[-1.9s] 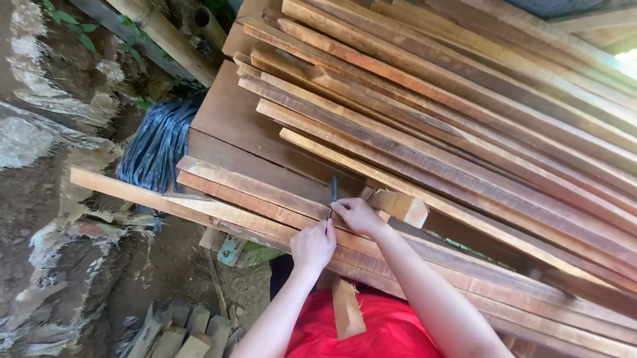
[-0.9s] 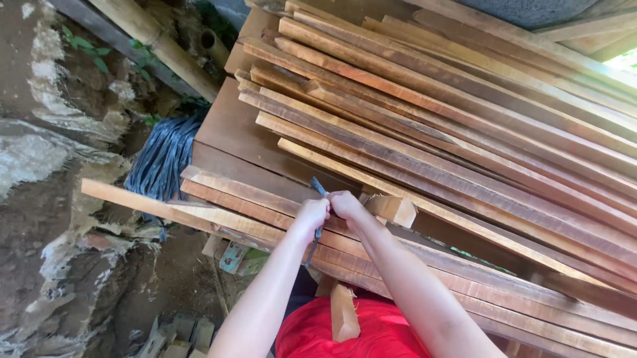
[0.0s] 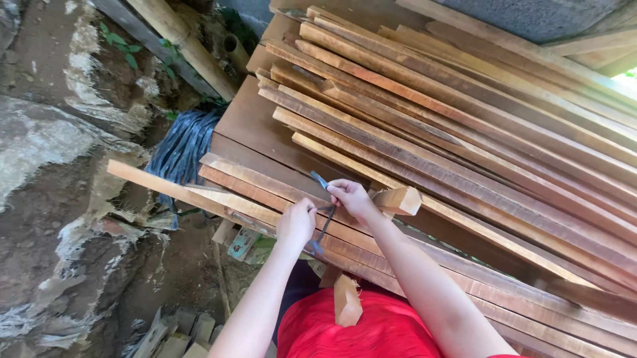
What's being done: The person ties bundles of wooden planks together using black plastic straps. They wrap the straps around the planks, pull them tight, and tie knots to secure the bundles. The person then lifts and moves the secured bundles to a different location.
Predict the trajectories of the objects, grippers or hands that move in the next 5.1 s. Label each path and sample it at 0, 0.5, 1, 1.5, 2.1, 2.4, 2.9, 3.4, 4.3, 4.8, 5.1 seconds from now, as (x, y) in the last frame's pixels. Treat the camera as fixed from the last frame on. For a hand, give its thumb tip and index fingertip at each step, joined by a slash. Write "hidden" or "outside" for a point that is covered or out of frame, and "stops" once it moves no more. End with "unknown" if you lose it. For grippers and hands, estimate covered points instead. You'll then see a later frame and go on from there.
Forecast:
black plastic strap: (329, 211) (330, 201) (329, 198) (333, 196) (333, 200) (332, 201) (335, 202) (333, 210) (338, 191) (342, 196) (334, 203)
left hand: (315, 209)/(311, 211) (306, 170)/(300, 166) (321, 201)/(319, 200) (328, 194)/(325, 196) (331, 198)/(327, 200) (332, 198)/(326, 199) (333, 197)/(330, 197) (322, 192)/(318, 190) (337, 197)/(334, 197) (339, 203)/(335, 206) (340, 191)/(334, 197)
right hand: (331, 186)/(327, 189) (326, 193)/(324, 199) (333, 185)/(328, 192) (333, 197)/(335, 192) (337, 199)/(333, 191) (336, 201)/(334, 198) (334, 202)/(337, 194) (343, 225)/(350, 227) (343, 177)/(336, 184) (344, 178)/(339, 188) (347, 201)/(348, 206)

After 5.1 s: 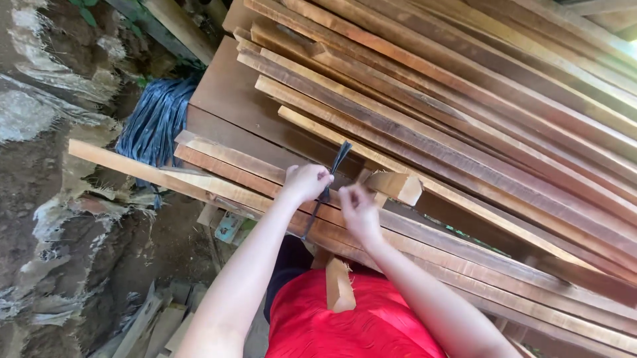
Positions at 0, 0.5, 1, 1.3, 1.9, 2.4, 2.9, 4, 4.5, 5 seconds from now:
left hand: (331, 178)/(325, 184) (331, 181)/(334, 189) (331, 171)/(332, 183) (331, 167)/(333, 176) (330, 170)/(332, 179) (332, 165)/(333, 173) (330, 182)/(327, 187) (279, 215)/(251, 215) (282, 211)/(288, 206) (286, 212)/(300, 216)
right hand: (339, 190)/(340, 195) (331, 193)/(331, 207) (331, 206)/(339, 210) (342, 193)/(339, 198) (335, 196)/(335, 205) (337, 191)/(336, 192) (331, 163)/(326, 171) (310, 185)/(329, 194) (306, 191)/(324, 186) (302, 187)/(320, 166)

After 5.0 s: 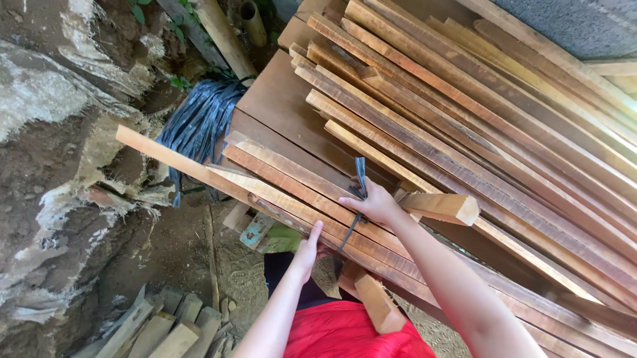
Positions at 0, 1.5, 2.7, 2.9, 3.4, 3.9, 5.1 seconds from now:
black plastic strap: hidden (233, 138) (426, 229) (426, 229) (478, 264) (440, 316) (412, 254)
left hand: (316, 225)/(324, 230) (211, 145)/(217, 140) (362, 248)/(348, 184) (361, 248)/(345, 185) (376, 224)/(356, 192) (491, 285)/(472, 261) (481, 341)/(506, 290)
right hand: (341, 202)/(357, 184) (238, 112)/(239, 116) (403, 273)/(451, 260) (400, 271)/(449, 257) (471, 282)/(471, 274) (491, 322)/(468, 315) (493, 331)/(462, 318)

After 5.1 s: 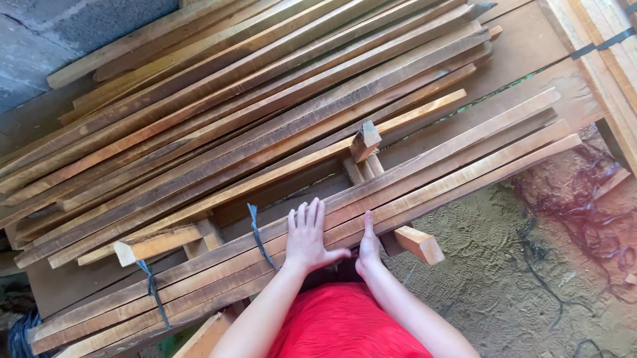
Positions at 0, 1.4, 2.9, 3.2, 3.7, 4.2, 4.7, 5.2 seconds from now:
black plastic strap: (264, 249) (304, 264) (353, 260) (342, 245) (325, 221) (309, 198) (333, 210) (347, 219)
left hand: (347, 247)/(318, 199) (294, 231)/(309, 239) (332, 193)/(325, 199) (334, 196)/(330, 205) (331, 202)/(322, 211) (316, 189)/(317, 191) (334, 198)/(333, 194) (342, 221)/(344, 216)
right hand: (370, 214)/(365, 220) (327, 291)/(325, 286) (356, 249)/(349, 243) (345, 245)/(344, 239) (346, 256)/(350, 243) (346, 260)/(342, 260) (347, 247)/(351, 231) (339, 212)/(338, 201)

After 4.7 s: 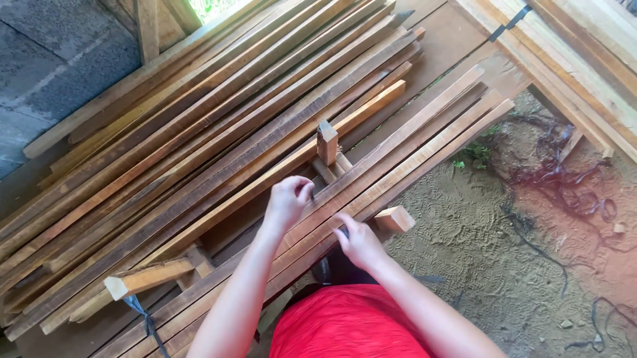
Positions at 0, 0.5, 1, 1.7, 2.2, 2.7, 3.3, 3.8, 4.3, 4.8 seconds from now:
black plastic strap: (313, 197) (330, 205) (315, 196) (314, 176) (310, 175) (318, 196) (327, 175) (335, 191) (338, 195) (323, 173)
left hand: (311, 185)/(310, 182) (325, 208)/(327, 203) (314, 192)/(314, 190) (304, 178)/(307, 191) (300, 176)/(307, 188) (291, 153)/(300, 170) (325, 176)/(333, 178) (333, 184)/(335, 198) (315, 183)/(323, 184) (318, 182)/(322, 194)
right hand: (334, 231)/(336, 215) (322, 201)/(319, 192) (325, 209)/(328, 199) (321, 194)/(321, 194) (320, 186)/(314, 187) (342, 216)/(338, 220) (332, 174)/(328, 174) (344, 212)/(339, 204) (348, 220)/(343, 221) (328, 183)/(322, 186)

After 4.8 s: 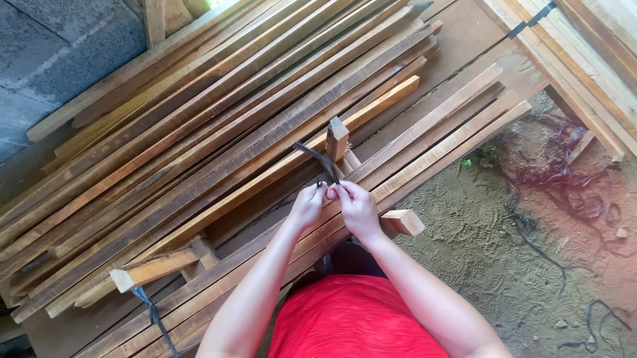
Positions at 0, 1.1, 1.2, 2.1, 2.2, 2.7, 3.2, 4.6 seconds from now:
black plastic strap: (330, 175) (330, 192) (329, 192) (323, 190) (323, 189) (315, 197) (320, 199) (321, 202)
left hand: (325, 183)/(328, 196) (336, 201)/(333, 203) (338, 199)/(335, 202) (324, 190)/(327, 191) (324, 191)/(328, 192) (326, 200)/(326, 198) (325, 201)/(324, 206) (317, 183)/(322, 193)
right hand: (336, 187)/(330, 189) (336, 196)/(333, 191) (328, 201)/(331, 204) (330, 194)/(329, 199) (330, 193)/(330, 197) (332, 203)/(330, 192) (328, 215)/(333, 215) (329, 211)/(329, 210)

